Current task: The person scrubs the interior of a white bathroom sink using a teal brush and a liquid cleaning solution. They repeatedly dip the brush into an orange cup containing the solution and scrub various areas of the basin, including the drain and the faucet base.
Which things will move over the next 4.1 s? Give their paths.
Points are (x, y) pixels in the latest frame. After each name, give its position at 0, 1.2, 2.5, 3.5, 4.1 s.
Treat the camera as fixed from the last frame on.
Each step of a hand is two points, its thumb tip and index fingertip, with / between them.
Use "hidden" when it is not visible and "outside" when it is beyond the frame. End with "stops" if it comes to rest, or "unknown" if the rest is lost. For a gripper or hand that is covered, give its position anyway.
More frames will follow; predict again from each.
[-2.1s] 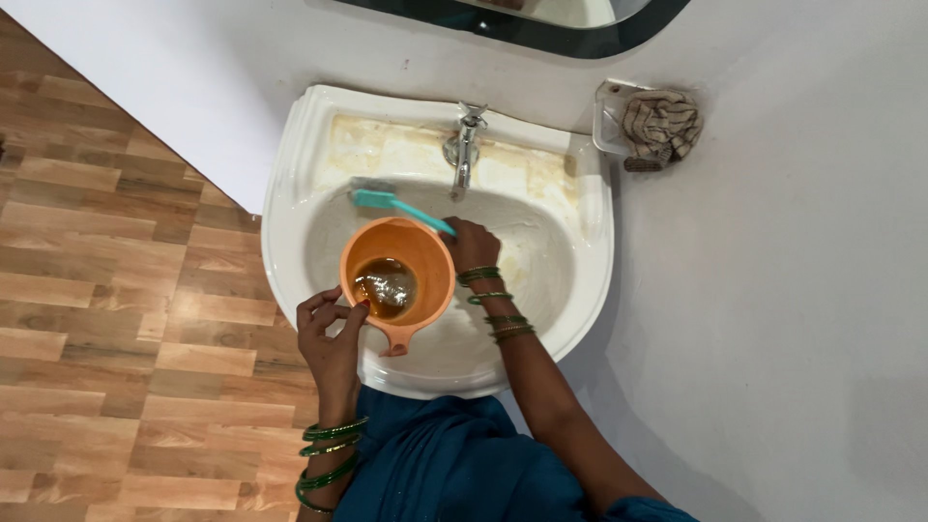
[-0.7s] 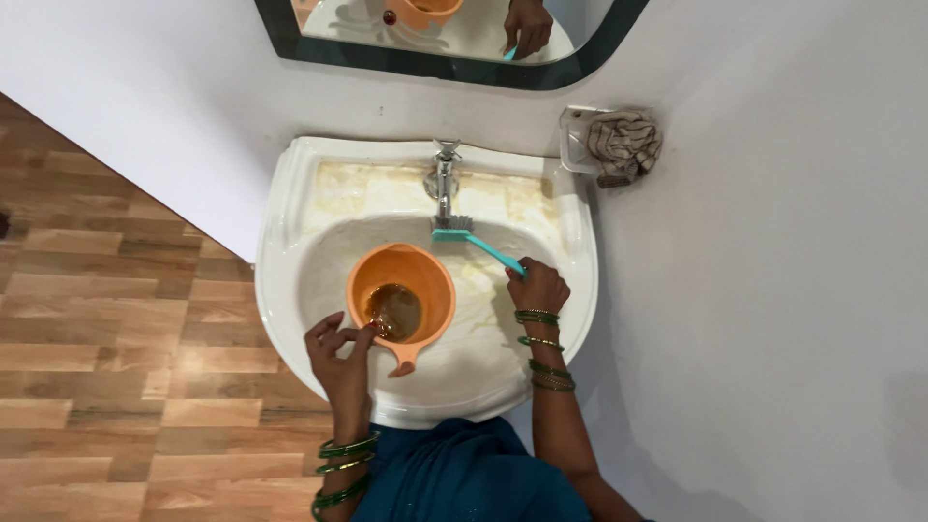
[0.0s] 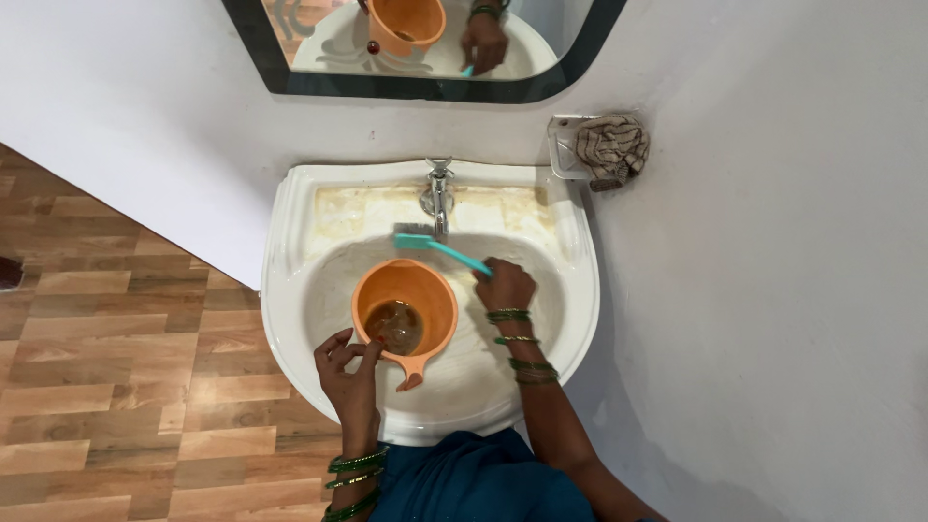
orange plastic cup: (405, 310) (355, 307) (353, 306) (365, 328) (360, 313)
teal scrub brush: (445, 251) (356, 210) (430, 237) (330, 223) (368, 216)
left hand: (380, 343)/(376, 352) (327, 333)/(321, 343) (323, 331)/(319, 341) (340, 337)/(335, 346) (332, 330)/(327, 338)
right hand: (477, 272)/(482, 273) (377, 225)/(381, 222) (432, 264)/(432, 267) (356, 245)/(360, 247) (391, 240)/(393, 237)

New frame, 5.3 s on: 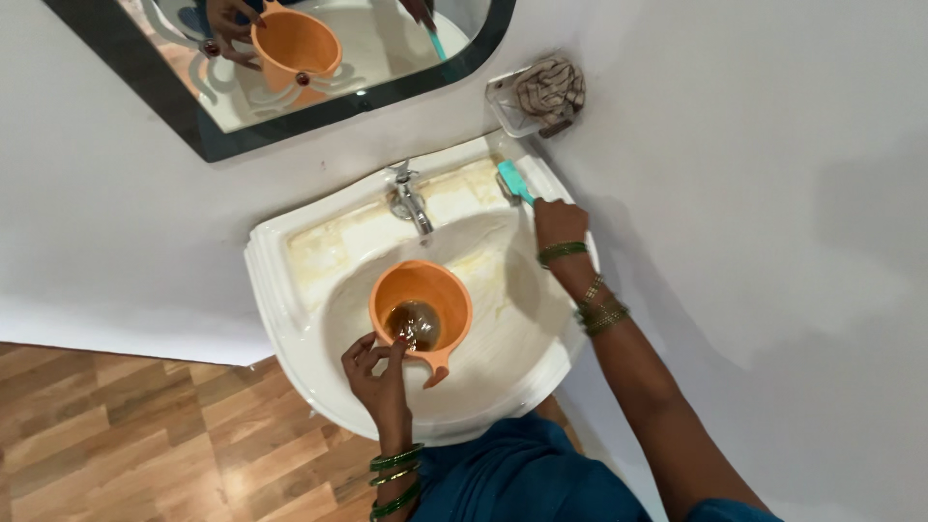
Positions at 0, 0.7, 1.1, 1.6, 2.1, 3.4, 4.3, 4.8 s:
orange plastic cup: (420, 310) (457, 305) (484, 296) (488, 294) (485, 293) (423, 258) (428, 262) (414, 270)
teal scrub brush: (526, 197) (456, 196) (467, 195) (534, 181) (534, 200) (469, 194) (514, 159) (476, 190)
left hand: (402, 341)/(399, 352) (459, 335)/(423, 344) (477, 325)/(474, 336) (479, 325)/(477, 337) (479, 324)/(469, 335) (427, 299)/(398, 306) (428, 305)/(400, 308) (418, 313)/(387, 318)
right hand: (547, 216)/(545, 214) (466, 223)/(464, 226) (491, 211)/(483, 205) (550, 193)/(551, 198) (550, 222)/(550, 227) (497, 217)/(489, 205) (533, 188)/(528, 177) (488, 210)/(489, 207)

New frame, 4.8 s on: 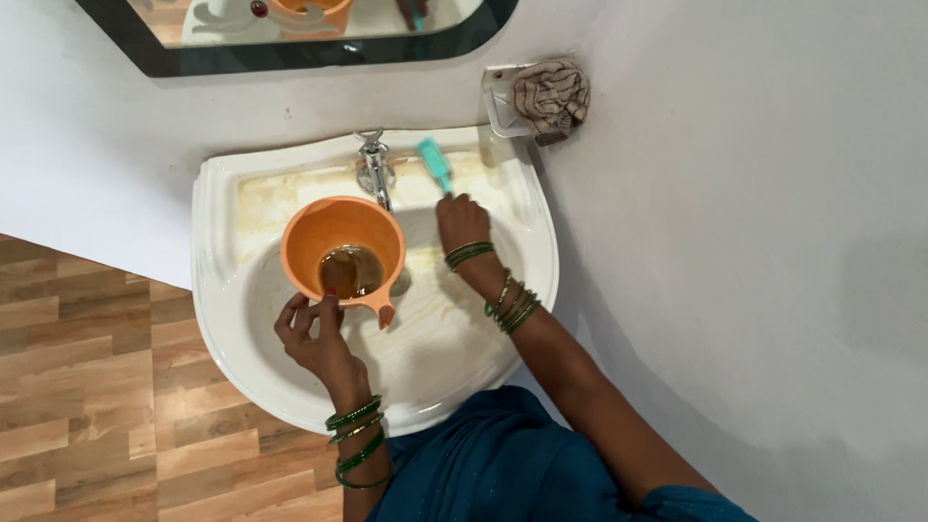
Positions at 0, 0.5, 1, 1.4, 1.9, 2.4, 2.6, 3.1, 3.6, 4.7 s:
orange plastic cup: (342, 252) (343, 260) (348, 265) (355, 264) (354, 266) (361, 268) (363, 269) (369, 265) (350, 263) (320, 260)
teal scrub brush: (444, 184) (453, 159) (447, 164) (452, 157) (448, 159) (448, 173) (433, 172) (421, 179) (423, 193) (404, 220)
left hand: (334, 297)/(302, 295) (331, 301)/(326, 309) (334, 306)/(306, 306) (338, 304)/(340, 316) (335, 308)/(339, 319) (342, 307)/(342, 317) (346, 308)/(343, 314) (352, 303)/(351, 315) (337, 308)/(309, 307) (300, 300)/(301, 313)
right hand: (451, 207)/(453, 204) (481, 184)/(477, 164) (478, 172)/(470, 161) (486, 172)/(479, 161) (481, 165)/(477, 160) (484, 183)/(478, 178) (467, 183)/(461, 178) (441, 188)/(438, 190) (445, 219)/(438, 203) (419, 257)/(421, 235)

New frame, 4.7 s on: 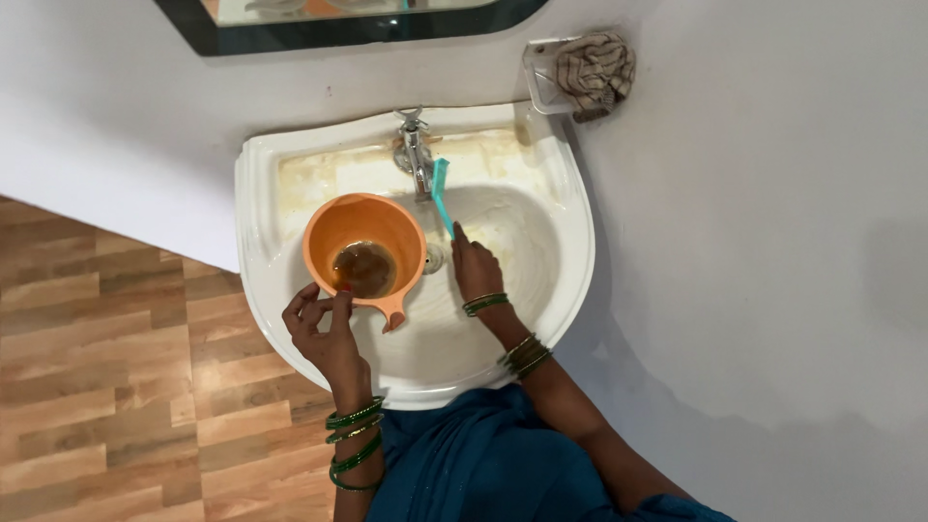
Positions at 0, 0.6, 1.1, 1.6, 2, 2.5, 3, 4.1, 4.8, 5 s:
orange plastic cup: (364, 251) (352, 241) (362, 236) (409, 247) (408, 245) (402, 241) (391, 244) (360, 248) (345, 250) (327, 244)
teal scrub brush: (441, 209) (478, 203) (484, 205) (518, 208) (522, 232) (471, 199) (493, 210) (460, 232) (431, 235) (482, 226)
left hand: (346, 291)/(346, 303) (325, 275)/(323, 287) (330, 264)/(324, 278) (375, 270)/(370, 281) (373, 267)/(368, 278) (368, 265)/(362, 277) (356, 269)/(348, 278) (326, 272)/(317, 283) (311, 274)/(306, 286) (292, 274)/(287, 284)
right hand: (455, 246)/(458, 224) (479, 246)/(490, 221) (483, 243)/(494, 222) (519, 244)/(528, 228) (520, 266)/(530, 253) (477, 238)/(486, 220) (492, 252)/(503, 229) (491, 243)/(487, 246) (448, 244)/(450, 234) (509, 238)/(513, 230)

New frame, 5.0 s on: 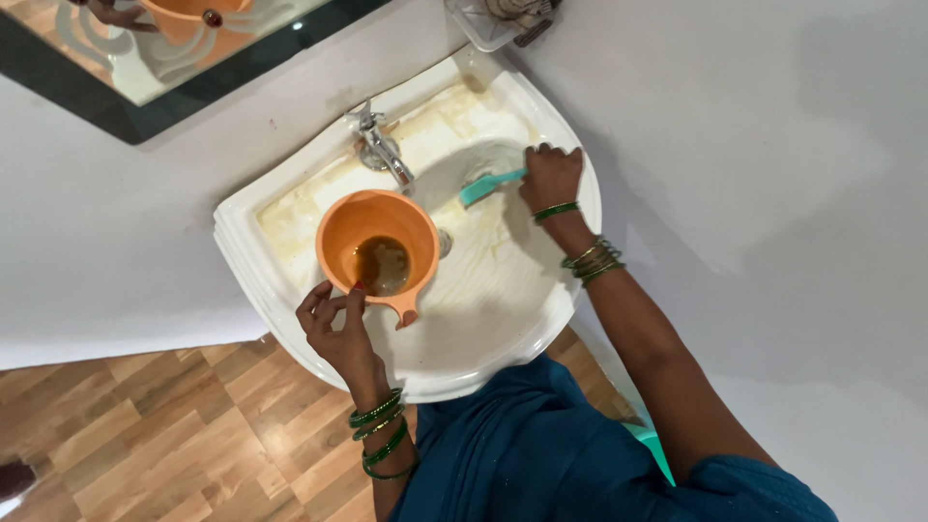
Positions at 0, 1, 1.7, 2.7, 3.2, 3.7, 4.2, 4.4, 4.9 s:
orange plastic cup: (378, 248) (359, 250) (350, 258) (352, 261) (354, 264) (347, 263) (356, 265) (357, 264) (345, 268)
teal scrub brush: (502, 180) (456, 204) (433, 217) (471, 182) (436, 222) (427, 233) (458, 225) (437, 247) (423, 246)
left hand: (359, 289)/(360, 300) (344, 292)/(346, 308) (336, 299)/(340, 313) (338, 302)/(343, 315) (338, 306)/(344, 319) stops
right hand: (532, 180)/(533, 171) (477, 197)/(479, 195) (454, 216)/(459, 214) (502, 182)/(510, 181) (457, 214)/(463, 215) (443, 231)/(449, 229) (478, 222)/(485, 222) (445, 252)/(454, 250) (447, 254)/(435, 242)

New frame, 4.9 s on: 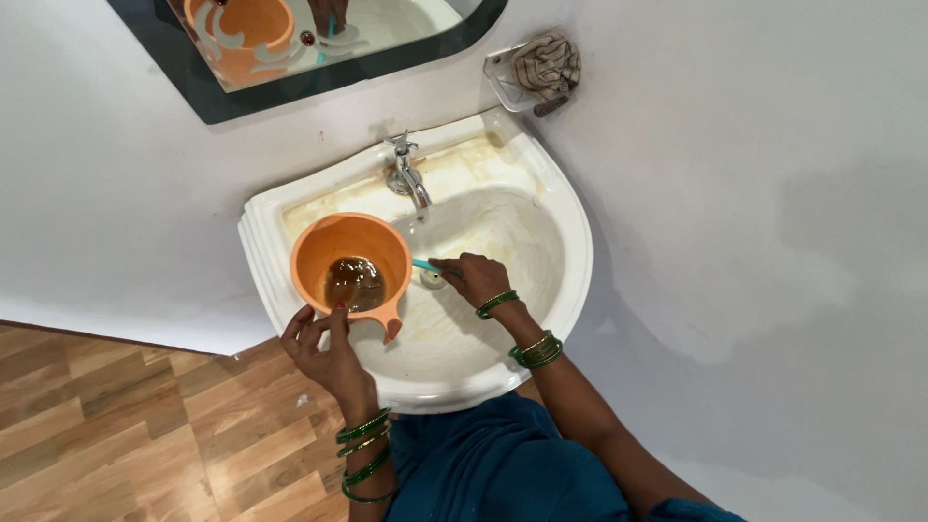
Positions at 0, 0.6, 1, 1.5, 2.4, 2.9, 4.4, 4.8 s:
orange plastic cup: (351, 268) (345, 279) (357, 272) (353, 271) (352, 265) (354, 267) (365, 268) (372, 262)
teal scrub brush: (422, 264) (417, 235) (415, 237) (431, 229) (407, 242) (405, 228) (412, 223) (412, 220)
right hand: (444, 275)/(434, 262) (448, 269)/(438, 249) (445, 272)/(435, 250) (457, 266)/(449, 242) (438, 279)/(424, 253) (436, 264)/(424, 240) (441, 265)/(429, 236) (443, 267)/(429, 233)

